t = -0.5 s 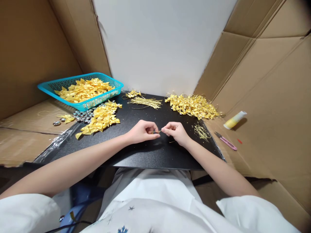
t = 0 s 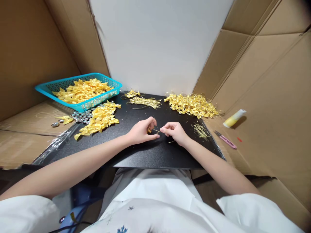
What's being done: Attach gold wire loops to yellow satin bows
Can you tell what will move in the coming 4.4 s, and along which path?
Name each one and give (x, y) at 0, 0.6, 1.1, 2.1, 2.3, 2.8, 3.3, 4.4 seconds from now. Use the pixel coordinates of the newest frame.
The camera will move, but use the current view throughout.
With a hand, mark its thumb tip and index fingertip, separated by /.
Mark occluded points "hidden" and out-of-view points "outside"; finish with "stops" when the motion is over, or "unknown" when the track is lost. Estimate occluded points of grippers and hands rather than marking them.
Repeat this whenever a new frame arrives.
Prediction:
yellow satin bow with silver bell: (149, 130) (151, 129) (152, 130) (155, 137) (155, 137) (154, 136) (155, 136) (158, 133)
gold wire strand: (158, 131) (160, 130) (162, 130) (163, 134) (166, 135) (161, 131) (160, 131) (169, 134)
left hand: (159, 136)/(155, 128) (159, 132)/(156, 135) (159, 132)/(156, 136) (160, 133)/(156, 136) (160, 133)/(156, 136) (160, 132)/(157, 136) (160, 132)/(157, 136) (159, 134)/(155, 138)
right hand: (159, 130)/(162, 132) (159, 129)/(163, 131) (161, 126)/(164, 128) (160, 132)/(160, 130) (161, 132)/(161, 129) (162, 127)/(163, 126) (162, 127)/(164, 126) (168, 120)/(170, 120)

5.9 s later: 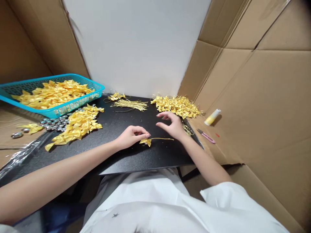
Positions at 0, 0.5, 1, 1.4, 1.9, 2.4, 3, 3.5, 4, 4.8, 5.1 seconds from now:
gold wire strand: (160, 138) (155, 133) (154, 136) (151, 130) (149, 128) (143, 124) (141, 124) (139, 124) (141, 137) stops
pink thread snips: (207, 136) (206, 134) (183, 136) (156, 138) (154, 139) (155, 139) (156, 139) (156, 140) (190, 126) (209, 137) (209, 137)
right hand: (159, 124)/(160, 118) (204, 134)/(206, 136) (164, 134)/(164, 138) (156, 137)/(158, 141) (153, 140)/(157, 140) (152, 140)/(157, 140) (151, 140)/(156, 141) (151, 139)/(156, 142) (186, 126)/(186, 128) (159, 133)/(156, 131) (144, 132)/(145, 133)

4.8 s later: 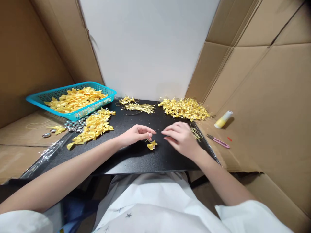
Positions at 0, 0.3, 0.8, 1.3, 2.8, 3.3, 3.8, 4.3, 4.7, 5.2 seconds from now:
left hand: (154, 136)/(156, 135) (154, 138)/(154, 141) (156, 139)/(158, 133) (155, 136)/(156, 129) (156, 139)/(156, 137) stops
right hand: (167, 136)/(164, 134) (152, 134)/(153, 136) (154, 139)/(154, 138) (155, 140)/(154, 138) (204, 124)/(204, 123) (203, 122)/(204, 124) (206, 123)/(204, 123) (206, 125)/(203, 125) (205, 124)/(203, 125) (203, 122)/(204, 123)

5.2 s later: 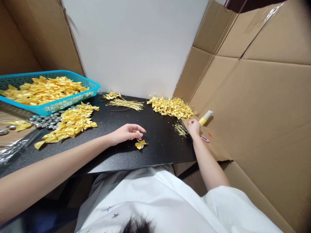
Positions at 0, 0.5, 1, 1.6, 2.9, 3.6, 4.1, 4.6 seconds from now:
yellow satin bow with silver bell: (141, 144) (140, 144) (141, 145) (141, 140) (140, 131) (140, 139) (137, 140) (137, 140)
gold wire strand: (138, 140) (138, 140) (136, 138) hidden (140, 119) (145, 116) (149, 133) (142, 127)
left hand: (144, 136)/(145, 133) (145, 135)/(145, 133) (142, 130)/(142, 129) (140, 142)/(137, 140) (140, 132)/(137, 119) (142, 135)/(141, 131) (142, 134)/(141, 134) (140, 133)/(140, 132)
right hand: (188, 120)/(189, 121) (189, 121)/(188, 123) (166, 124)/(166, 122) (140, 139)/(141, 139) (143, 127)/(146, 122) (146, 125)/(147, 120) (143, 127)/(146, 126) (146, 134)/(149, 138)

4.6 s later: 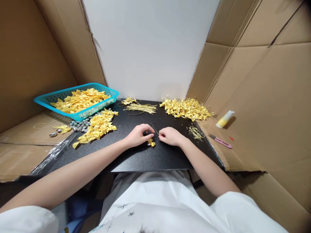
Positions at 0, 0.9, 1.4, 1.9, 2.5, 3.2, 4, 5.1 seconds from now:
yellow satin bow with silver bell: (151, 142) (150, 143) (154, 134) (153, 131) (155, 130) (154, 131) (145, 120) (153, 131)
gold wire strand: (155, 129) (151, 126) (152, 126) hidden hidden hidden (151, 127) (150, 125)
left hand: (154, 135)/(154, 135) (151, 139)/(149, 141) (153, 134)/(151, 135) (153, 130)/(151, 134) (153, 132)/(153, 135) (153, 127)/(150, 133) (144, 118)/(143, 124) (152, 128)/(149, 135)
right hand: (160, 137)/(162, 140) (149, 151)/(153, 145) (155, 130)/(157, 135) (156, 127)/(157, 132) (156, 128)/(157, 134) (154, 130)/(157, 136) (154, 130)/(155, 131) (154, 129)/(156, 136)

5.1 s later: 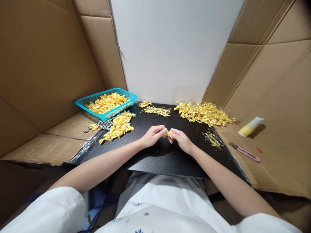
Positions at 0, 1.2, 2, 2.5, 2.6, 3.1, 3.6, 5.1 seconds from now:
yellow satin bow with silver bell: (169, 134) hidden hidden hidden hidden (115, 113) (167, 120) (160, 125)
gold wire strand: (166, 127) (165, 131) (165, 130) (165, 129) (165, 129) (165, 129) hidden (172, 133)
left hand: (168, 130)/(164, 137) (81, 124)/(80, 123) (91, 122)/(90, 125) (96, 126)/(93, 128) (94, 123)/(91, 126) (117, 111)/(116, 112) (168, 120)/(165, 121) (162, 127)/(161, 125)
right hand: (169, 132)/(171, 139) (169, 135)/(172, 142) (166, 136)/(171, 142) (165, 137)/(170, 143) (165, 137)/(170, 142) (165, 136)/(170, 140) (169, 130)/(167, 124) (203, 117)/(203, 122)

